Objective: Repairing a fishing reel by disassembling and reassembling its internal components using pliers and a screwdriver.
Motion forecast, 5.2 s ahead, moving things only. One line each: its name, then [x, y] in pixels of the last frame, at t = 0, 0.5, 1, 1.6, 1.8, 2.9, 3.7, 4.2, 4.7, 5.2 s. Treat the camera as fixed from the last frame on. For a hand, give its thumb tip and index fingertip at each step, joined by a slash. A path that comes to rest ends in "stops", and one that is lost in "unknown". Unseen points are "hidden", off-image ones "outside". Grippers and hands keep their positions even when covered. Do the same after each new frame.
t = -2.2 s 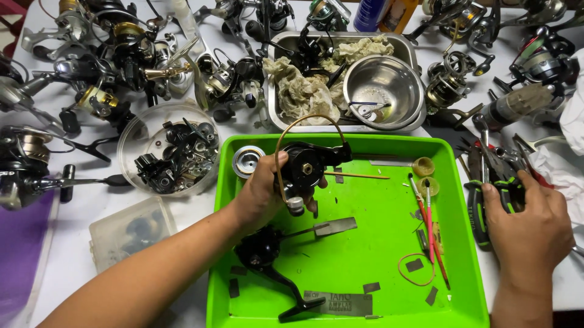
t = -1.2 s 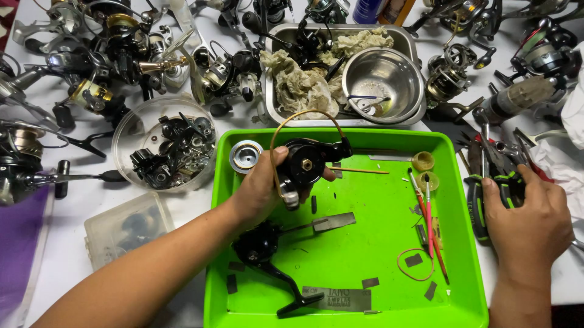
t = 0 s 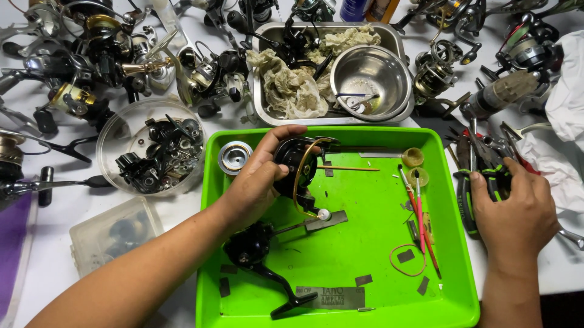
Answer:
black reel rotor with gold bail wire: [296, 169] [294, 167] [313, 189] [310, 184] [309, 185] [287, 170] [293, 160] [302, 166] [305, 179] [305, 177]
left hand: [283, 172]/[303, 132] [282, 166]/[302, 131] [328, 216]/[327, 161] [329, 208]/[324, 153] [329, 209]/[325, 154] [266, 148]/[299, 140] [276, 142]/[297, 134] [285, 147]/[301, 143] [291, 159]/[306, 176] [287, 156]/[303, 166]
right hand: [478, 177]/[508, 161] [478, 177]/[509, 160] [478, 176]/[508, 161] [478, 176]/[507, 161] [478, 177]/[508, 161] [480, 177]/[509, 162] [483, 178]/[501, 167] [328, 227]/[337, 217] [324, 205]/[334, 199] [322, 203]/[329, 199]

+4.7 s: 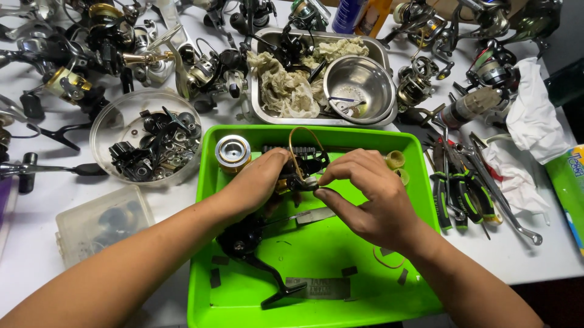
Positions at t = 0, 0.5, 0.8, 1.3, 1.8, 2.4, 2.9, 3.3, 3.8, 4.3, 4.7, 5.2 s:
needle-nose pliers with green-black handles: [462, 173] [462, 173] [462, 173] [462, 173] [462, 173] [462, 173] [462, 173] [462, 173] [462, 173] [462, 173] [462, 173] [509, 178]
left hand: [283, 153]/[295, 170] [278, 150]/[292, 162] [277, 148]/[294, 157] [278, 147]/[295, 159] [279, 147]/[294, 155] [281, 148]/[295, 155] [281, 148]/[293, 154] [288, 163]/[295, 182] [294, 145]/[310, 147] [286, 150]/[295, 145] [282, 145]/[292, 146] [281, 140]/[294, 141]
right hand: [316, 192]/[325, 186] [313, 190]/[320, 186] [316, 189]/[322, 189] [315, 193]/[326, 191] [315, 196]/[327, 193] [318, 197]/[328, 195] [318, 196]/[326, 195] [316, 195]/[310, 177] [347, 193]/[349, 171] [514, 184]/[528, 160] [448, 190]/[472, 165] [511, 190]/[511, 166]

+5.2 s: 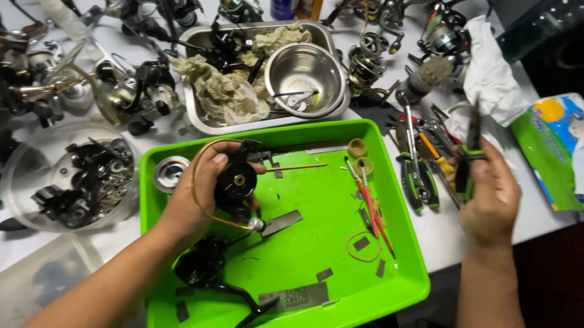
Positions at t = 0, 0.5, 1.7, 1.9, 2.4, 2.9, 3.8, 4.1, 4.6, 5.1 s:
black reel rotor with gold bail wire: [235, 181] [236, 177] [231, 174] [230, 178] [230, 180] [231, 181] [232, 182] [238, 191] [239, 196] [239, 196]
needle-nose pliers with green-black handles: [471, 153] [367, 181] [357, 186] [356, 183] [357, 180] [356, 182] [354, 183] [323, 182] [301, 182] [298, 178]
left hand: [222, 156]/[240, 153] [221, 154]/[241, 147] [214, 151]/[235, 147] [215, 151]/[238, 150] [216, 155]/[238, 146] [217, 155]/[240, 151] [219, 155]/[241, 151] [225, 158]/[254, 162] [227, 160]/[257, 165] [230, 160]/[256, 167]
right hand: [475, 164]/[472, 138] [370, 205]/[370, 173] [354, 202]/[353, 201] [352, 200]/[357, 197] [354, 196]/[358, 189] [352, 198]/[356, 193] [352, 202]/[354, 192] [337, 201]/[341, 189] [325, 185]/[325, 181] [320, 176]/[321, 175]

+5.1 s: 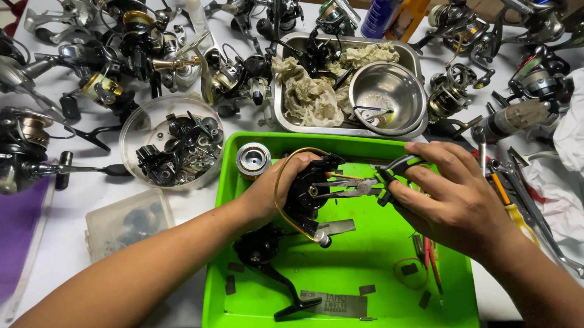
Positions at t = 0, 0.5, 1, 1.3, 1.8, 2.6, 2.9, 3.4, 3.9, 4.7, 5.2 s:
black reel rotor with gold bail wire: [308, 191] [309, 182] [311, 180] [312, 180] [312, 182] [314, 185] [315, 186] [314, 187] [313, 189] [311, 196] [317, 197]
needle-nose pliers with green-black handles: [377, 187] [383, 195] [378, 196] [375, 195] [376, 195] [379, 198] [381, 200] [378, 202] [371, 205] [360, 212] [357, 214]
left hand: [308, 156]/[328, 169] [301, 148]/[323, 152] [296, 147]/[318, 150] [295, 144]/[316, 152] [296, 147]/[316, 155] [303, 154]/[318, 157] [305, 159]/[315, 159] [303, 164]/[312, 160] [307, 167]/[310, 166] [309, 169]/[313, 168] [311, 171]/[315, 166]
right hand: [395, 191]/[396, 190] [393, 217]/[397, 203] [386, 219]/[391, 206] [384, 219]/[389, 205] [385, 212]/[390, 203] [389, 217]/[396, 208] [392, 212]/[400, 210] [397, 210]/[396, 208] [408, 225]/[390, 184] [393, 231]/[378, 201] [387, 236]/[374, 205]

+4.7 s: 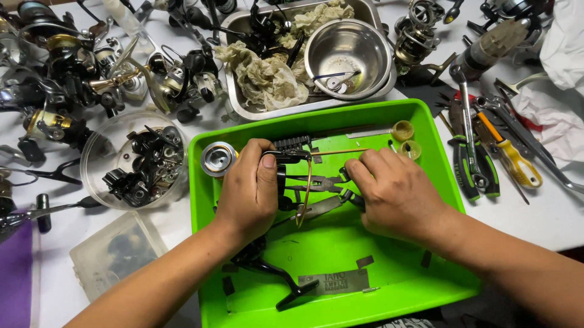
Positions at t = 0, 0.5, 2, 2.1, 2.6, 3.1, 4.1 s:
black reel rotor with gold bail wire: [278, 182] [285, 182] [289, 185] stops
left hand: [267, 156]/[276, 153] [270, 158]/[279, 150] [275, 165]/[281, 153] [276, 166]/[282, 154] stops
right hand: [377, 197]/[354, 170] [374, 203]/[353, 175] [369, 205]/[355, 183] [369, 205]/[356, 184] [367, 209]/[354, 185] [367, 211]/[354, 186] [363, 215]/[352, 187]

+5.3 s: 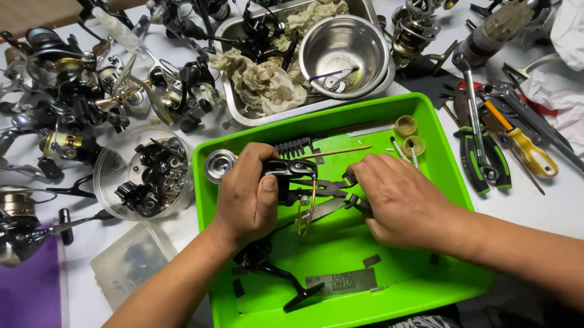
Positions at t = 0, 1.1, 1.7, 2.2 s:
black reel rotor with gold bail wire: [284, 184] [258, 167] [264, 167] [268, 163]
needle-nose pliers with green-black handles: [344, 191] [370, 173] [377, 174] [377, 174]
left hand: [268, 178]/[280, 159] [238, 140]/[259, 133] [243, 137]/[271, 137] [242, 136]/[280, 135]
right hand: [376, 218]/[359, 182] [398, 205]/[379, 154] [400, 205]/[383, 154] [392, 203]/[381, 157]

